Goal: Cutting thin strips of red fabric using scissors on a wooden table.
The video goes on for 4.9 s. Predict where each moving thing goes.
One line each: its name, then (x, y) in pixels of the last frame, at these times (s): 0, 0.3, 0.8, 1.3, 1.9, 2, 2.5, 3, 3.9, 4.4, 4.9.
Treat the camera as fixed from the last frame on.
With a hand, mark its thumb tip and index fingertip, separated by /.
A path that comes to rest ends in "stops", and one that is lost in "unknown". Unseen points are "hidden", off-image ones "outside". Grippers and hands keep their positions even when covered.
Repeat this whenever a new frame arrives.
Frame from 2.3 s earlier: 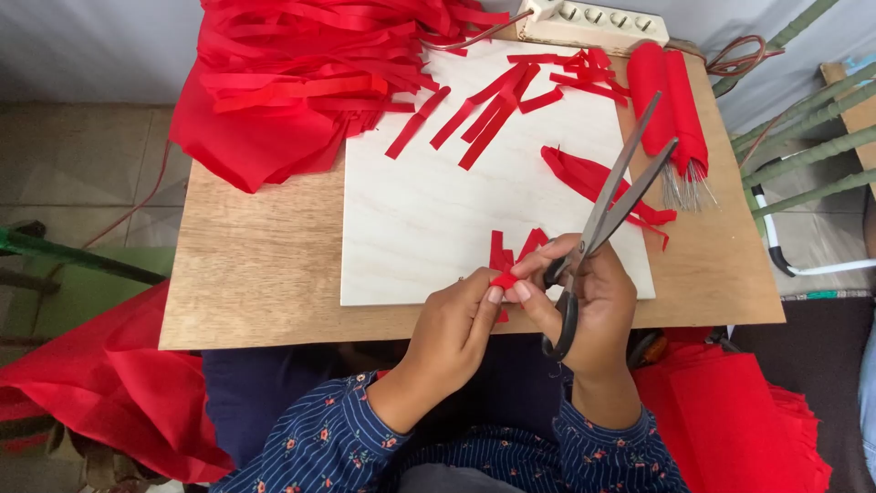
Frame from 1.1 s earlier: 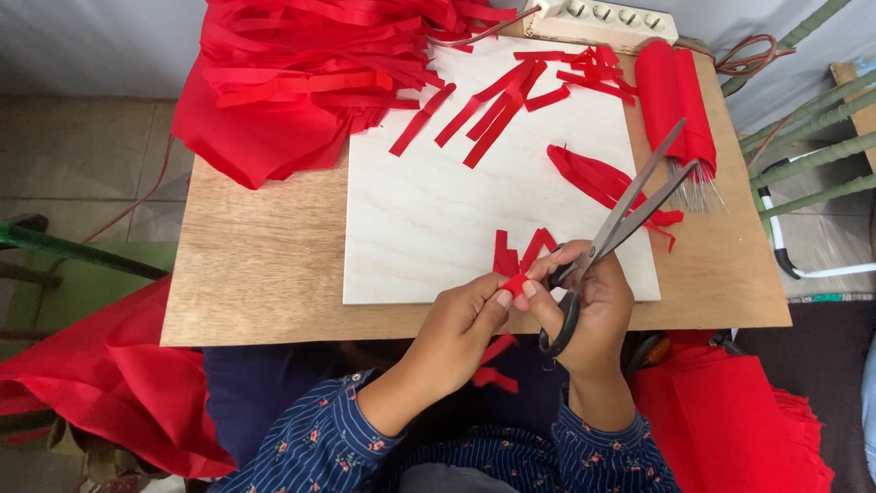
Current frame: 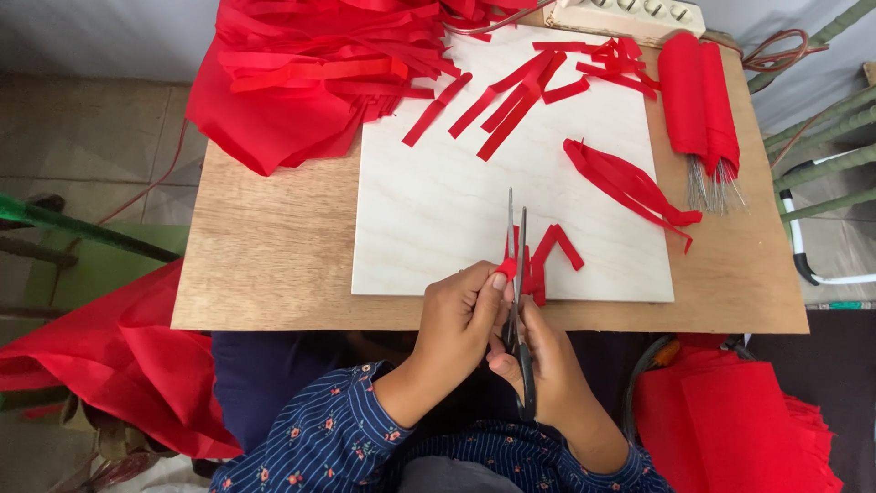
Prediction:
black-handled scissors: (517, 308) (518, 309) (525, 318) (533, 335) (531, 356) (527, 357) (524, 373) (525, 371) (529, 366) stops
bunch of red fabric strips: (506, 270) (507, 270) (510, 275) (513, 292) (506, 322) (504, 329) (502, 343) (505, 337) (515, 334) stops
left hand: (500, 275)/(509, 307) (501, 275)/(510, 309) (503, 276)/(504, 311) (504, 293)/(494, 327) (502, 321)/(482, 351) (499, 325)/(482, 355) (490, 341)/(479, 370) (496, 334)/(487, 363) (507, 331)/(498, 364) stops
right hand: (492, 361)/(496, 284) (493, 360)/(491, 290) (496, 364)/(504, 346) (513, 388)/(522, 374) (522, 421)/(531, 406) (522, 427)/(530, 411) (531, 445)/(520, 427) (522, 438)/(519, 413) (528, 425)/(516, 407) (527, 420)/(516, 406) (514, 417)/(517, 408)

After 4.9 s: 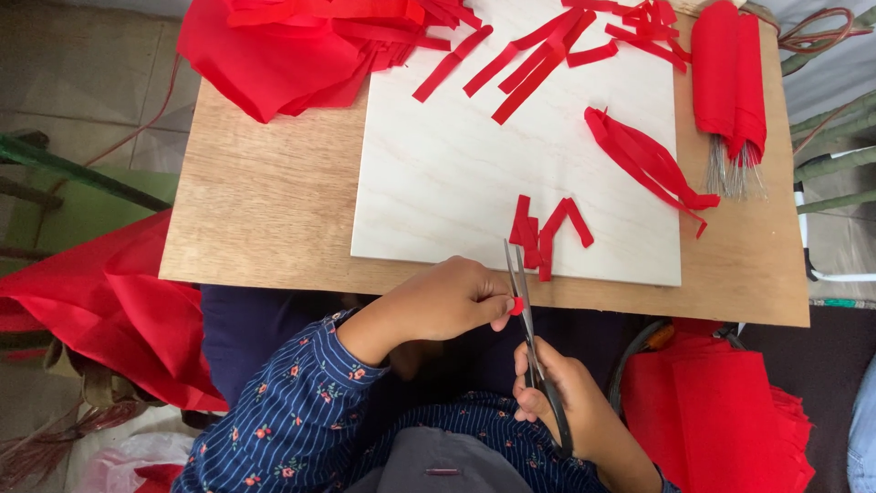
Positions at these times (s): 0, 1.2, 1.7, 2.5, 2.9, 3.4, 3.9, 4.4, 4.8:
black-handled scissors: (531, 340) (607, 303) (678, 322) outside (719, 142) (606, 108) (623, 201) (646, 241) (752, 271)
bunch of red fabric strips: (517, 305) (546, 328) (590, 324) (805, 304) (727, 227) (666, 186) (665, 169) stops
thin red fabric strip: (580, 222) (580, 222) (580, 222) (580, 222) (580, 222) (580, 222) (585, 221) (559, 258) (595, 258)
left hand: (507, 302)/(494, 333) (538, 325)/(518, 351) (570, 339)/(564, 335) (511, 384)/(508, 383) (502, 379)/(492, 367) (524, 359)/(516, 355) (543, 347)/(544, 356) (558, 261)/(558, 249) (552, 264)/(559, 250)
right hand: (511, 389)/(514, 380) (538, 345)/(569, 333) (604, 327)/(615, 323) outside (775, 167)/(758, 138) (637, 135)/(618, 103) (582, 230)/(612, 223) (565, 261)/(608, 257) (647, 256)/(701, 260)

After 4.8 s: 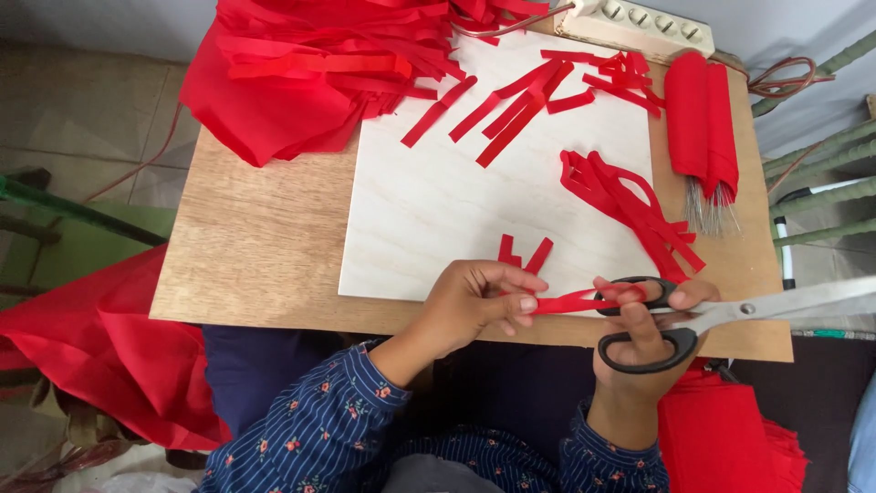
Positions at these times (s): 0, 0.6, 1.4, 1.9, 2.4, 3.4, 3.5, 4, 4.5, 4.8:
black-handled scissors: (725, 314) (583, 316) (552, 254) (600, 279) (622, 371) (593, 265) (618, 260) (628, 268) (620, 254) (583, 234)
thin red fabric strip: (575, 301) (498, 296) (474, 304) (459, 357) (463, 281) (473, 336) (473, 343) (519, 281) (522, 277) (462, 220)
thin red fabric strip: (529, 293) (529, 293) (535, 291) (542, 282) (515, 371) (511, 299) (508, 306) (522, 280) (524, 278) (462, 220)
left hand: (535, 304)/(542, 290) (469, 221)/(466, 218) (486, 239)/(484, 230) (543, 308)/(543, 296) (446, 206)/(448, 200) (515, 270)/(522, 262) (520, 271)/(527, 265) (537, 293)/(545, 275) (520, 286)/(527, 309) (462, 234)/(481, 253)
right hand: (626, 298)/(678, 302) (515, 353)/(540, 346) (528, 281)/(556, 276) (546, 283)/(584, 280) (553, 397)/(595, 373) (518, 277)/(567, 269) (524, 273)/(576, 269) (539, 262)/(591, 270) (537, 262)/(585, 266) (543, 262)/(585, 256)

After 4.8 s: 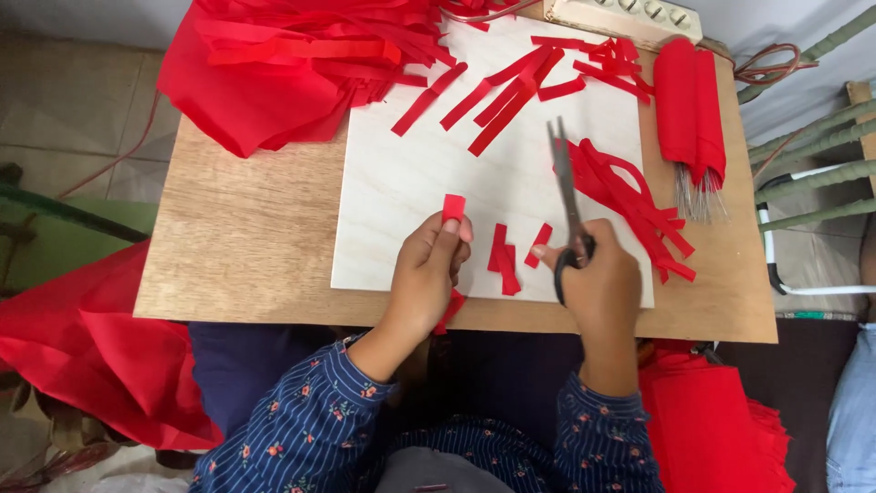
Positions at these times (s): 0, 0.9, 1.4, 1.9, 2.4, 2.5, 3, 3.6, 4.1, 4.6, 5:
black-handled scissors: (574, 222) (568, 271) (666, 300) (701, 371) (764, 351) (776, 381) (617, 281) (623, 260) (636, 273) (616, 256) (615, 256)
thin red fabric strip: (453, 210) (464, 257) (436, 233) (441, 303) (462, 270) (466, 270) (494, 235) (503, 246) (515, 258) (515, 269) (519, 275)
thin red fabric strip: (453, 210) (464, 257) (436, 233) (445, 307) (462, 270) (466, 270) (494, 235) (503, 246) hidden hidden hidden
thin red fabric strip: (539, 245) (508, 265) (525, 255) (509, 267) (625, 307) (616, 343) (492, 305) (508, 259) (524, 253) (524, 262) (529, 266)
left hand: (453, 224)/(473, 242) (512, 253)/(500, 254) (499, 240)/(493, 250) (456, 209)/(445, 235) (510, 273)/(494, 277) (510, 287)/(503, 269) (496, 246)/(524, 244) (501, 253)/(516, 276) (517, 262)/(519, 297) (512, 278)/(504, 311) (519, 286)/(514, 317)
right hand: (534, 251)/(575, 244) (510, 262)/(555, 265) (560, 263)/(625, 282) (577, 327)/(642, 326) (745, 344)/(800, 341) (771, 399)/(808, 397) (513, 292)/(564, 293) (517, 255)/(577, 262) (526, 250)/(588, 263) (526, 271)/(569, 265) (523, 269)/(570, 266)

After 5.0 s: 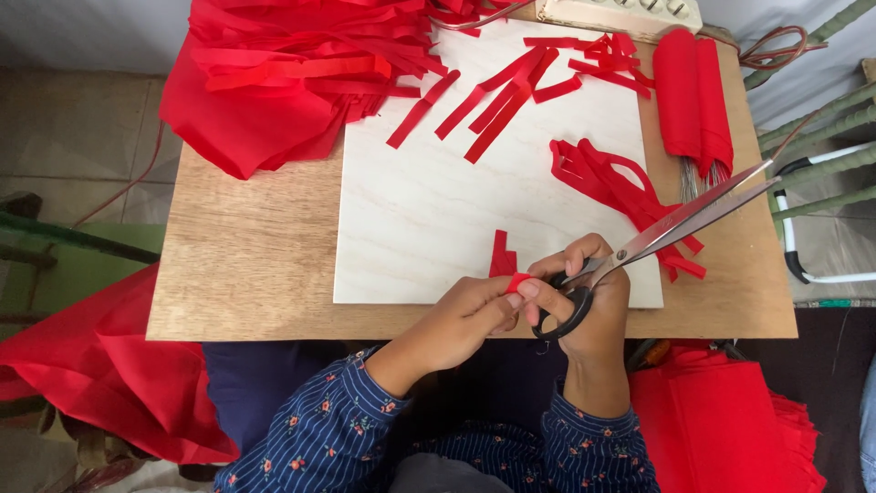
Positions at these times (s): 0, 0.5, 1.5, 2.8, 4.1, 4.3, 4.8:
black-handled scissors: (616, 260) (637, 278) (618, 282) (616, 274) (622, 252) (625, 250) (629, 261)
thin red fabric strip: (519, 283) (522, 281) (506, 283) (491, 292) (493, 299) stops
thin red fabric strip: (519, 283) (522, 281) (498, 295) (483, 308) (487, 310) stops
left hand: (519, 295)/(515, 327) (521, 290)/(519, 321) (508, 266)/(532, 271) (515, 271)/(511, 252) (516, 276)/(513, 257) stops
right hand: (523, 277)/(571, 272) (532, 289)/(581, 276) (525, 270)/(577, 275) (518, 259)/(568, 268) (525, 255)/(580, 260) stops

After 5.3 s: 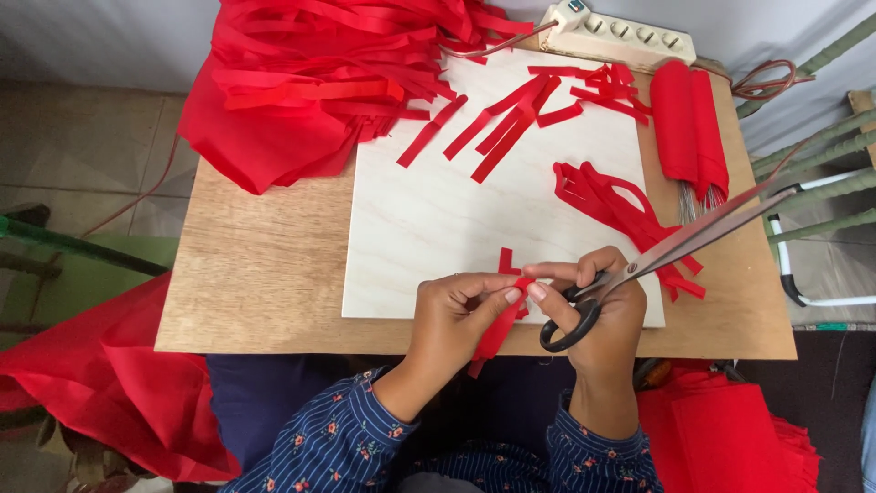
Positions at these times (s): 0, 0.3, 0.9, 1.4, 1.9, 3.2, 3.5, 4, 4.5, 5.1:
black-handled scissors: (627, 271) (619, 278) (573, 252) (575, 274) (587, 285) (714, 452) (627, 322) (579, 289) (605, 267) (607, 293)
thin red fabric strip: (502, 318) (499, 327) (461, 327) (459, 337) (466, 337) (459, 330) (502, 270) (509, 277) (518, 286) (512, 283)
thin red fabric strip: (520, 295) (520, 295) (520, 295) (523, 286) (509, 289) outside (478, 422) (508, 281) (519, 293) (512, 288)
left hand: (523, 291)/(526, 277) (520, 296)/(534, 288) (461, 258)/(480, 276) (465, 262)/(479, 272) (502, 272)/(503, 276) (447, 251)/(480, 257) (489, 272)/(512, 289) (498, 279)/(519, 304) (506, 291)/(526, 314) (507, 289)/(518, 315)
right hand: (536, 281)/(585, 288) (530, 282)/(579, 286) (525, 287)/(559, 286) (519, 295)/(555, 291) (512, 296)/(555, 299) outside (507, 321)/(559, 320) (505, 280)/(549, 282) (522, 288)/(563, 279) (516, 286)/(559, 285)

